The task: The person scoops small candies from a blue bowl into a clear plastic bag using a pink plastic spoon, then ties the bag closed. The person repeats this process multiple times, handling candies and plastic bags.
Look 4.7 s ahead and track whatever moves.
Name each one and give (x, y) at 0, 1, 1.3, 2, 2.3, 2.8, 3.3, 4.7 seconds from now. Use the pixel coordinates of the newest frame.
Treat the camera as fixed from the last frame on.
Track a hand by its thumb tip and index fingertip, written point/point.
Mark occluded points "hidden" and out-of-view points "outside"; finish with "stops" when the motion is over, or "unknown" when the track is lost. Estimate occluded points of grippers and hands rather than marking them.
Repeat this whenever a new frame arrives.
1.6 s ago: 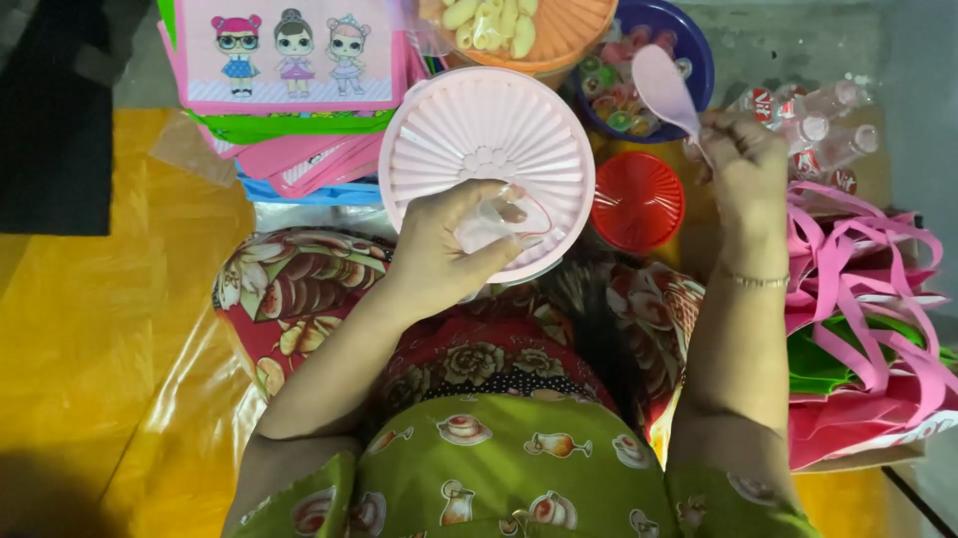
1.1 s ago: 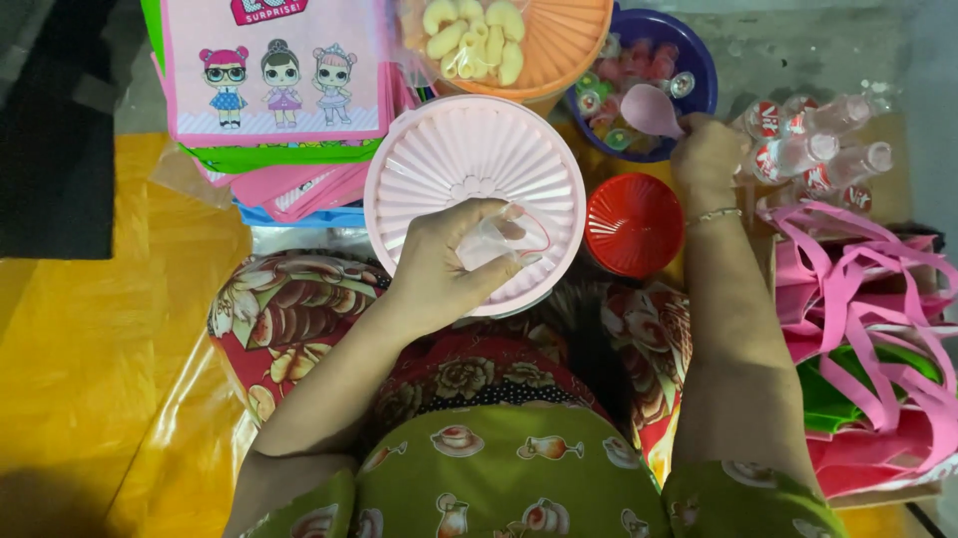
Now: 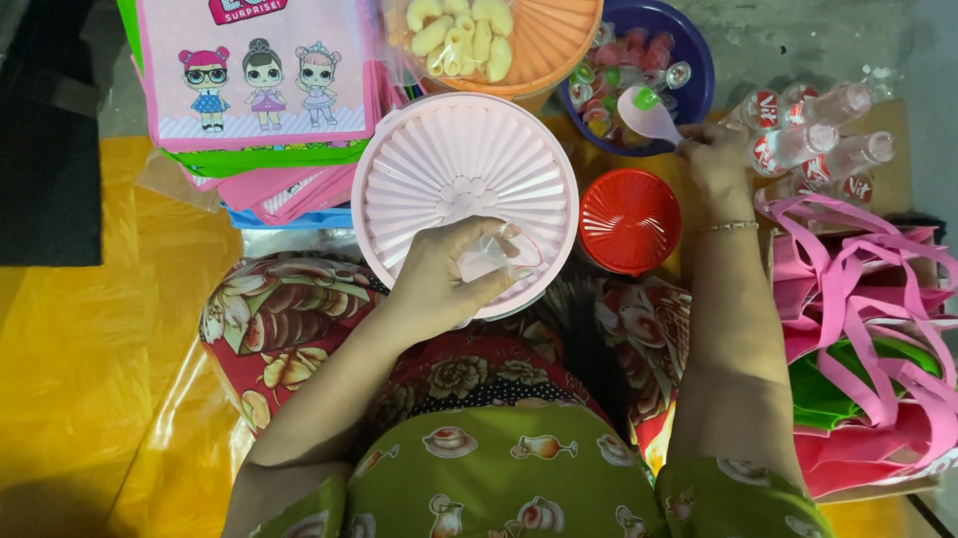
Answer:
pink plastic spoon: (653, 118) (594, 209) (573, 212) (533, 194) (556, 231) (553, 222) (526, 251) (682, 127)
clear plastic bag: (494, 257) (511, 230) (504, 230) (508, 231) (514, 267) (521, 259) (512, 260) (472, 249)
green jelly candy: (644, 99) (534, 218) (506, 225) (509, 233) (533, 277) (501, 275) (487, 274) (458, 270)
left hand: (509, 271)/(515, 237) (541, 253)/(518, 209) (532, 252)/(509, 200) (540, 269)/(515, 183) (526, 282)/(528, 203) (526, 297)/(522, 244) (519, 299)/(536, 242) (494, 271)/(473, 210)
right hand: (685, 138)/(682, 124) (674, 203)/(632, 191) (652, 204)/(628, 192) (553, 223)/(556, 212) (573, 237)/(582, 231) (562, 232)/(571, 220) (554, 248)/(556, 249) (710, 150)/(713, 141)

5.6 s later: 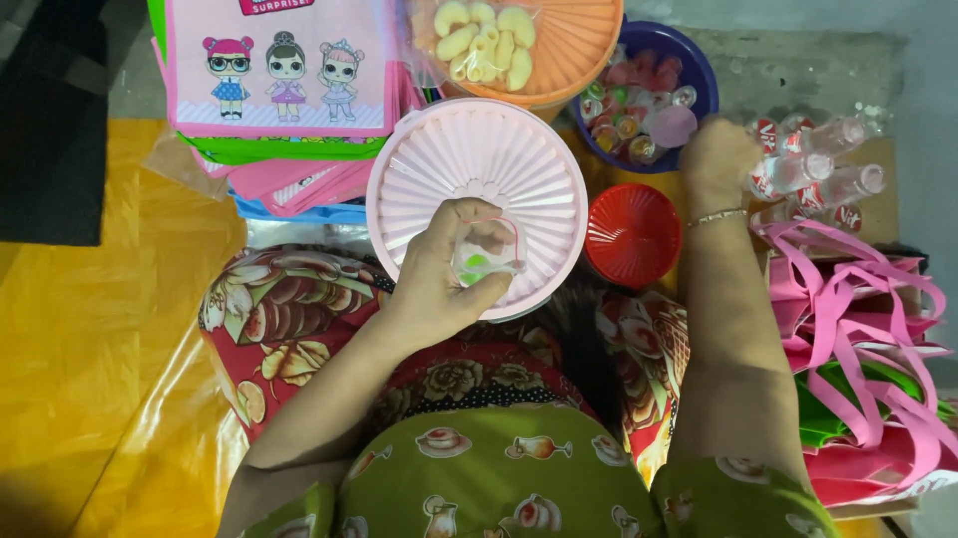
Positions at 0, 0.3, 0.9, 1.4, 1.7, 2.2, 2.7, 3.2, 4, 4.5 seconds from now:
pink plastic spoon: (675, 127) (657, 117) (646, 131) (657, 123) (679, 125) (644, 194) (567, 229) (628, 166) (629, 140) (625, 140)
clear plastic bag: (485, 251) (479, 254) (501, 258) (507, 259) (506, 242) (526, 220) (507, 240) (487, 237) (512, 256) (511, 258)
green jelly candy: (474, 265) (469, 265) (488, 265) (492, 266) (489, 253) hidden hidden hidden (492, 275) (492, 277)
red jelly candy: hidden hidden (631, 119) (648, 103) (676, 106) (613, 182) (520, 384) hidden hidden hidden
left hand: (503, 276)/(498, 216) (496, 277)/(493, 218) (514, 280)/(515, 226) (519, 283)/(520, 227) (524, 262)/(514, 210) (536, 250)/(536, 198) (514, 269)/(506, 221) (497, 263)/(494, 207) (520, 284)/(524, 230) (518, 287)/(524, 233)
right hand: (707, 138)/(704, 138) (674, 133)/(677, 126) (665, 144)/(662, 139) (677, 145)/(678, 140) (711, 149)/(707, 142) (713, 212)/(708, 188) (631, 232)/(619, 220) (683, 224)/(672, 209) (657, 162)/(649, 159) (656, 163)/(655, 156)

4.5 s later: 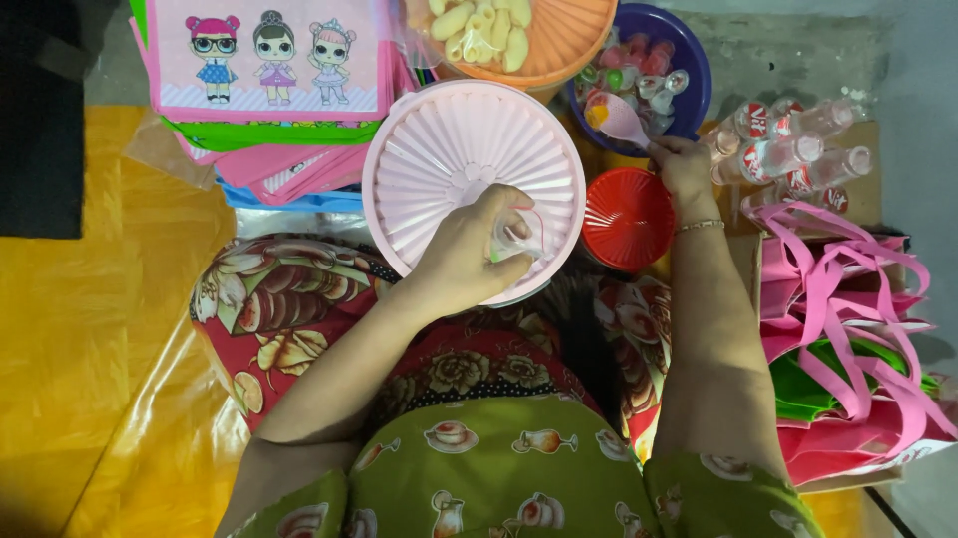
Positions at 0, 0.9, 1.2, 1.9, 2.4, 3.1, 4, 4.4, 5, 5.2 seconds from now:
pink plastic spoon: (621, 123) (620, 98) (613, 92) (620, 88) (654, 89) (644, 147) (585, 127) (528, 126) (585, 97) (588, 98)
clear plastic bag: (515, 236) (519, 235) (521, 238) (517, 235) (525, 234) (531, 192) (528, 176) (507, 180) (530, 187) (539, 179)
green jelly candy: (495, 256) hidden hidden (499, 252) hidden hidden hidden (503, 231) (512, 225) (508, 222)
red jelly candy: hidden hidden hidden (605, 72) (666, 82) (632, 144) (508, 193) (494, 191) (518, 202) (520, 197)
left hand: (522, 265)/(528, 210) (526, 266)/(534, 214) (532, 262)/(536, 216) (523, 264)/(533, 212) (529, 264)/(540, 211) (553, 221)/(547, 174) (547, 209)/(524, 156) (535, 189)/(511, 153) (515, 248)/(511, 169) (518, 242)/(515, 215)
right hand: (652, 145)/(651, 139) (640, 124)/(641, 115) (634, 116)/(633, 110) (641, 111)/(642, 108) (679, 124)/(674, 120) (719, 167)/(704, 151) (643, 173)/(652, 164) (531, 189)/(538, 177) (571, 179)/(580, 180) (580, 177)/(589, 185)

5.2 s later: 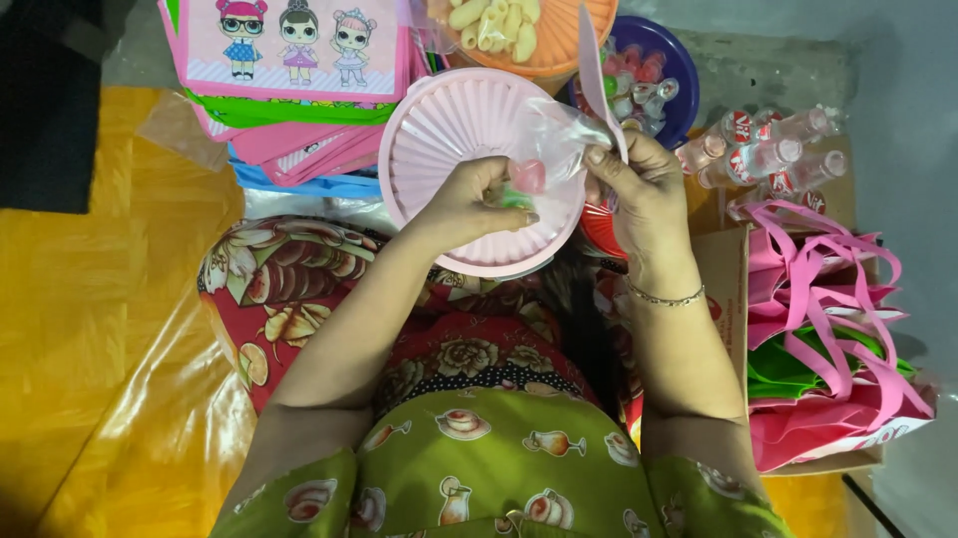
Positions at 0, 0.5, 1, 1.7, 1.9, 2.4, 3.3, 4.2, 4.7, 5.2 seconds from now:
pink plastic spoon: (596, 78) (601, 88) (599, 102) (608, 89) (593, 101) (592, 106) (512, 163) (568, 164) (524, 214) (510, 188)
clear plastic bag: (548, 155) (551, 154) (550, 158) (555, 165) (540, 166) (536, 169) (530, 205) (552, 190) (543, 181) (539, 167)
green jelly candy: (516, 199) (507, 183) (502, 178) (514, 168) (502, 183) (489, 197) hidden hidden hidden hidden
red jelly candy: (528, 175) (536, 170) (547, 184) (551, 197) (537, 191) (533, 196) (528, 205) hidden hidden hidden
left hand: (526, 217)/(523, 192) (529, 196)/(515, 146) (527, 210)/(518, 159) (541, 183)/(548, 146) (560, 212)/(542, 162) (531, 218)/(535, 146) (536, 223)/(519, 154) (583, 219)/(537, 164) (564, 216)/(542, 166) (560, 214)/(539, 145)
right hand: (586, 151)/(595, 160) (598, 153)/(605, 159) (598, 155)/(612, 161) (606, 154)/(616, 159) (593, 158)/(609, 162) (592, 161)/(606, 163) (550, 186)/(554, 193) (565, 190)/(574, 189) (561, 220)/(556, 213) (554, 206)/(564, 205)

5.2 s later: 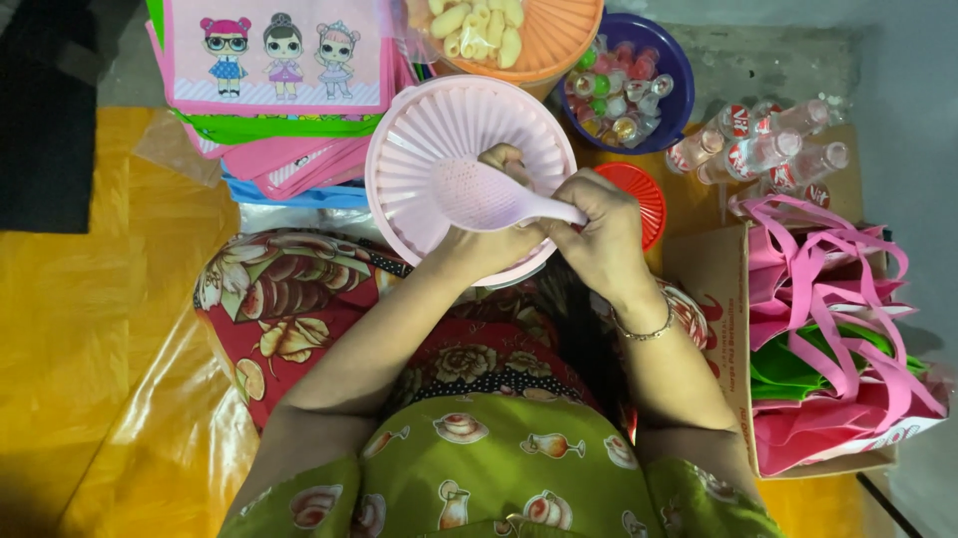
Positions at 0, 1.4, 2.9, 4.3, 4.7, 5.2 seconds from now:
pink plastic spoon: (494, 199) (662, 78) (635, 94) (594, 164) (587, 155) (543, 160)
clear plastic bag: (522, 176) (532, 195) (526, 193) (529, 183) (527, 181) (520, 195)
pale jelly candy: hidden hidden hidden (568, 163) (526, 185) (529, 188)
left hand: (548, 222)/(523, 154) (547, 211)/(525, 160) (542, 214)/(518, 162) (546, 205)/(519, 150) (542, 202)/(519, 147) (554, 198)/(509, 140)
right hand: (539, 216)/(548, 215) (687, 125)/(685, 115) (653, 130)/(654, 121) (678, 186)/(657, 165) (673, 191)/(647, 162) (560, 204)/(588, 149)

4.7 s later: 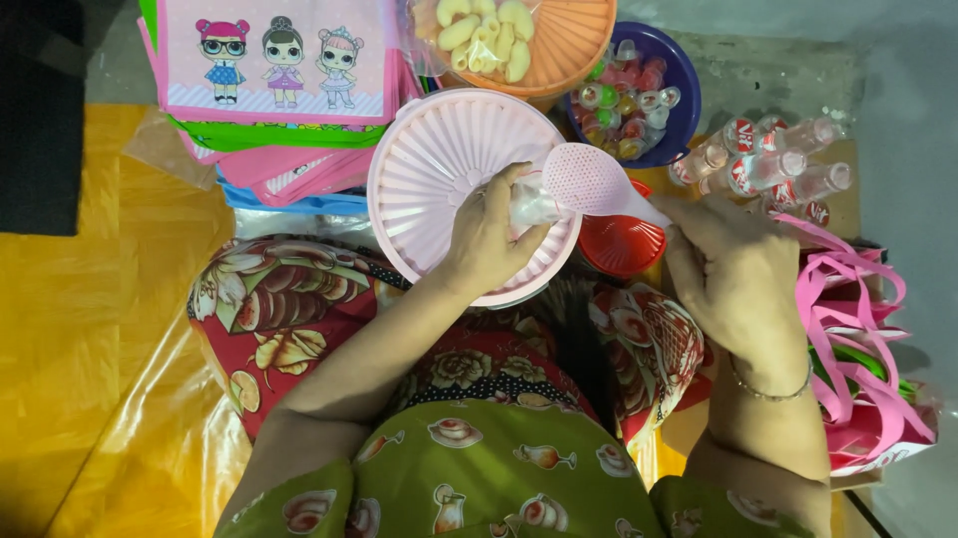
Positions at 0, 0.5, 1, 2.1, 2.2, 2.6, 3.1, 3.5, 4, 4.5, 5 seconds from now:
pink plastic spoon: (597, 185) (551, 187) (570, 125) (568, 170) (568, 170) (579, 165) (538, 182) (664, 96) (676, 137) hidden hidden
clear plastic bag: (533, 202) (525, 217) (543, 199) (535, 237) (533, 236) (534, 244) (513, 241) (502, 222) (512, 179) (508, 179) (520, 192)
green jelly candy: hidden hidden (508, 226) (517, 280) (517, 280) (510, 294) (489, 275) (478, 257) (499, 228) (498, 228) (508, 238)
red jelly candy: hidden hidden (537, 246) (550, 278) (549, 278) (541, 295) (517, 281) (509, 262) (532, 227) (530, 224) (538, 234)
pale jelly candy: (531, 206) (535, 210) (538, 214) (523, 241) (521, 241) (522, 252) (509, 255) (494, 239) (506, 202) (504, 202) (516, 212)
left hand: (546, 223)/(526, 168) (559, 221)/(516, 162) (513, 244)/(525, 205) (548, 264)/(555, 232) (548, 265)/(554, 238) (544, 274)/(555, 241) (524, 232)/(520, 235) (516, 213)/(514, 199) (524, 155)/(516, 162) (521, 152)/(519, 157) (531, 172)/(528, 173)
right hand: (683, 227)/(658, 197) (567, 232)/(598, 178) (559, 176)/(563, 188) (570, 209)/(580, 231) (572, 213)/(580, 232) (581, 206)/(588, 231) (543, 221)/(556, 235) (709, 153)/(700, 176) (704, 158)/(702, 158) (669, 151)/(666, 156) (668, 152)/(663, 153)

